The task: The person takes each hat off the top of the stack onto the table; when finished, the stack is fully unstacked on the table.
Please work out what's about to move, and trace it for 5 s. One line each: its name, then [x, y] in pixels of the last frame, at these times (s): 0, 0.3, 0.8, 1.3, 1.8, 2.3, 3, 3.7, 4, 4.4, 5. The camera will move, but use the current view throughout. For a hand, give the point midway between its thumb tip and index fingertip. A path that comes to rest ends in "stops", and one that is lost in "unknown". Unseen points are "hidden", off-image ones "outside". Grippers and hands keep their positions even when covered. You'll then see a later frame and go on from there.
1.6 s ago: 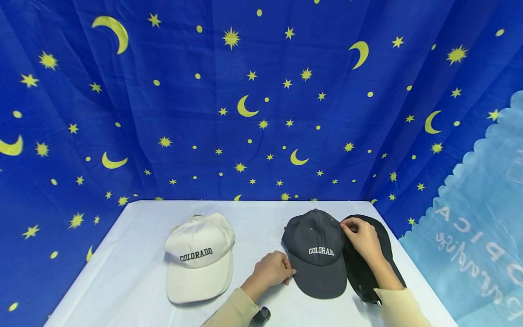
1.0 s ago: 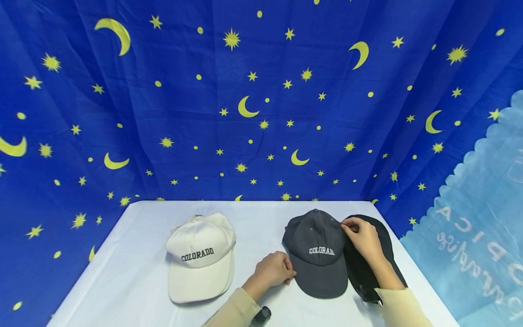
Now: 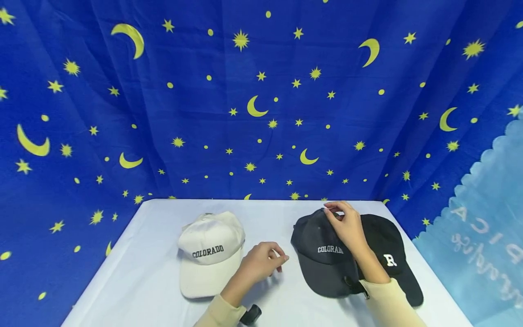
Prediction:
left hand: [285, 258] [270, 256] [228, 268] [201, 279] [191, 284] [187, 288] [179, 284] stops
right hand: [323, 208] [299, 207] [263, 213] [242, 223] [236, 221] [232, 224] [235, 227] [235, 227] [235, 228] [238, 230] [239, 232]

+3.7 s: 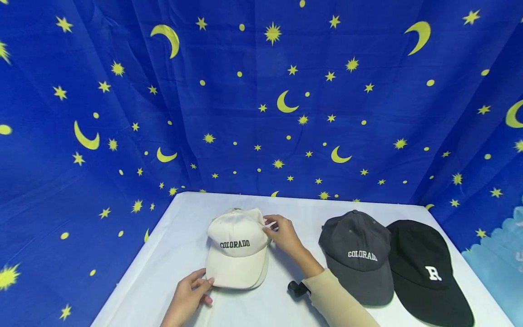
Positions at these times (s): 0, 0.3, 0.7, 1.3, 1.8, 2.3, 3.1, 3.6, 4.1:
white COLORADO cap: [237, 246] [237, 246] [238, 247] [238, 247] [237, 245] [236, 243] [243, 239] [253, 236] [265, 235]
left hand: [205, 275] [206, 275] [206, 275] [207, 275] [209, 276] [213, 278] [220, 274] [233, 272] [243, 270]
right hand: [262, 224] [261, 225] [265, 227] [266, 229] [266, 224] [266, 220] [274, 213] [285, 209] [297, 209]

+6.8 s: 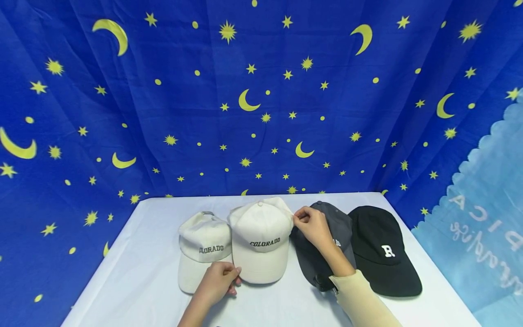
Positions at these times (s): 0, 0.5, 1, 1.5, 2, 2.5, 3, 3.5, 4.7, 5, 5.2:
left hand: [239, 275] [237, 274] [238, 274] [238, 274] [238, 274] [239, 275] [239, 274] [238, 273] [226, 266] [213, 270] [208, 272]
right hand: [292, 217] [291, 220] [291, 222] [291, 223] [290, 225] [291, 226] [292, 225] [292, 226] [273, 208] [255, 210] [238, 220]

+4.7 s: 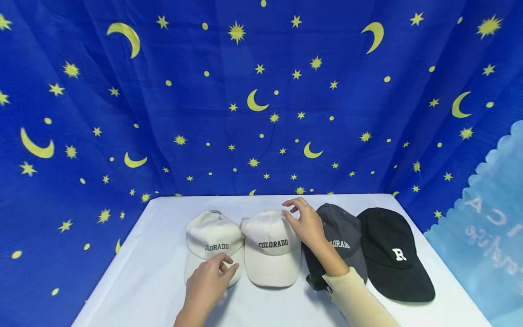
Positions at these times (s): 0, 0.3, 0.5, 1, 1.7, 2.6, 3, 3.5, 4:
light gray COLORADO cap: [214, 248] [214, 248] [214, 248] [214, 248] [213, 248] [205, 251] stops
left hand: [234, 265] [221, 269] [216, 271] [216, 272] [219, 281] [209, 283] stops
right hand: [281, 208] [263, 210] [246, 220] [228, 238] [223, 247] [216, 250] [228, 240] [223, 245] [219, 246]

